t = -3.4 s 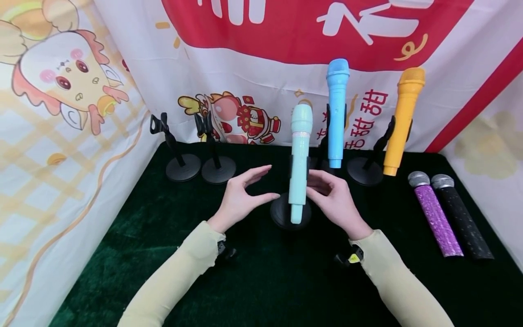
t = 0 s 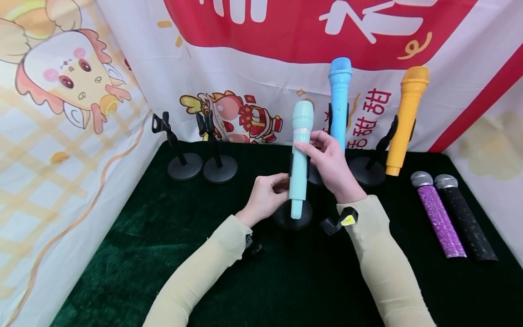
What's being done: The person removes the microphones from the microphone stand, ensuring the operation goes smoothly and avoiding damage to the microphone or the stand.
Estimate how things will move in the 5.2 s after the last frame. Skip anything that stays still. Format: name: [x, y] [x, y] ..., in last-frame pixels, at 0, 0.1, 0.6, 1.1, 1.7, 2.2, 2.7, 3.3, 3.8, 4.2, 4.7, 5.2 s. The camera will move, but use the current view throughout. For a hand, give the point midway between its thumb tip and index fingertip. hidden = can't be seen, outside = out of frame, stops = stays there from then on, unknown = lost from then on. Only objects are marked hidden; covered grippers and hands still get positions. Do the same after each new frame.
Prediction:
mint green microphone: [300, 158] [300, 157] [301, 150] [301, 150] [301, 151] [297, 152] [297, 151] [297, 147] [298, 133] stops
right hand: [295, 140] [295, 140] [297, 131] [296, 131] [294, 140] [290, 141] [290, 140] [291, 135] [292, 121] [292, 120] [293, 131] [295, 144]

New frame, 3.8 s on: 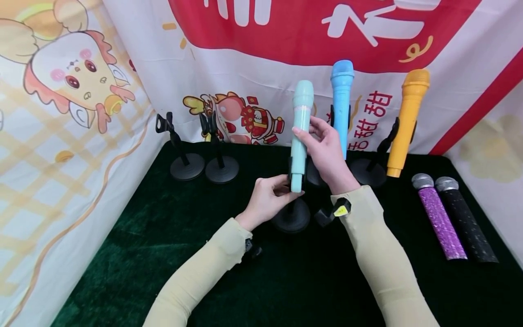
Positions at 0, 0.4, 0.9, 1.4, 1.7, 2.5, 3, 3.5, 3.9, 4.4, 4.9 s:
mint green microphone: [300, 134] [300, 133] [300, 134] [300, 134] [300, 134] [300, 132] [299, 127] [303, 119] [317, 102] [336, 97] [344, 105]
right hand: [294, 123] [295, 121] [295, 132] [297, 145] [296, 148] [295, 146] [295, 141] [298, 134] [309, 121] [324, 118] [331, 125]

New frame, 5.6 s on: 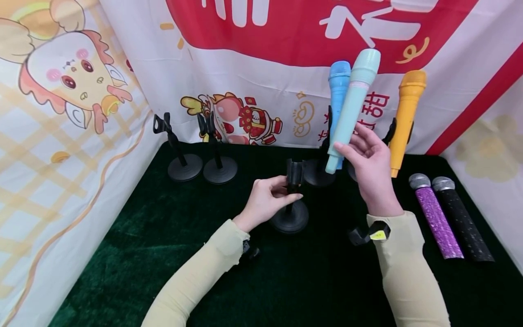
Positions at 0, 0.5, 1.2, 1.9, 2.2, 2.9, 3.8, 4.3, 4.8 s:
mint green microphone: [351, 111] [363, 116] [394, 123] [441, 136] [433, 154] [412, 197] [417, 210] stops
right hand: [338, 132] [351, 139] [381, 148] [425, 159] [426, 174] [410, 209] [419, 218] [417, 216] [413, 209]

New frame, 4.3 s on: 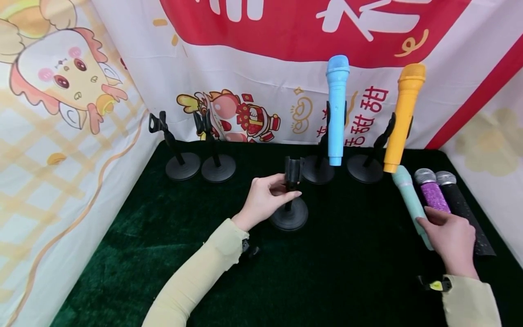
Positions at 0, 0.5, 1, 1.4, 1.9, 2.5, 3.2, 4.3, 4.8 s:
black microphone stand: [290, 200] [291, 200] [290, 200] [290, 200] [290, 199] [290, 200] [277, 177] [253, 155] [254, 154]
right hand: [416, 211] [413, 204] [416, 204] [409, 194] [379, 183] [347, 174] [322, 152] [322, 143] [324, 142]

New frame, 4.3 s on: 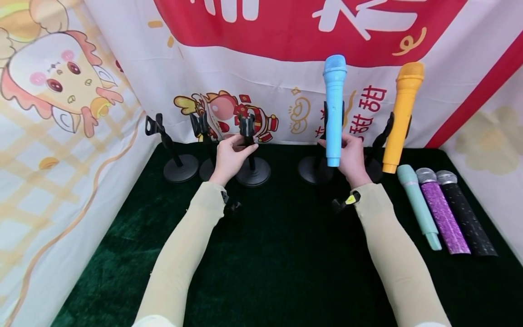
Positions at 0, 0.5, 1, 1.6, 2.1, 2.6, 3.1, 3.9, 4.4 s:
blue microphone: [334, 110] [339, 111] [345, 116] [331, 130] [310, 145] [297, 154] stops
black microphone stand: [319, 156] [321, 157] [322, 162] [310, 180] [293, 194] [285, 204] stops
left hand: [251, 140] [247, 142] [238, 152] [251, 170] [268, 183] [274, 185] [281, 184] [290, 182] [291, 181]
right hand: [320, 143] [322, 143] [325, 147] [312, 159] [294, 171] [287, 177] [302, 165] [308, 143] [296, 134]

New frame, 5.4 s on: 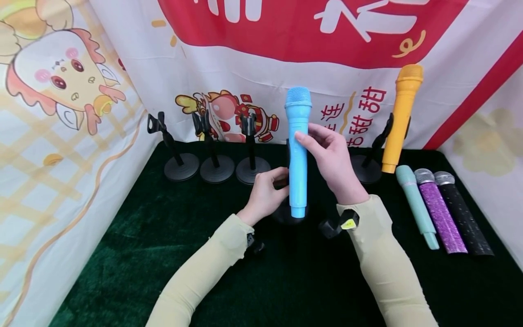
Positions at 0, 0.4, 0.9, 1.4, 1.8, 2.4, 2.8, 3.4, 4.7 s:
blue microphone: [298, 152] [299, 148] [298, 141] [299, 134] [300, 127] [299, 124] [298, 124] stops
right hand: [294, 129] [295, 125] [294, 118] [295, 110] [296, 104] [296, 101] [296, 113] [294, 133] [293, 130]

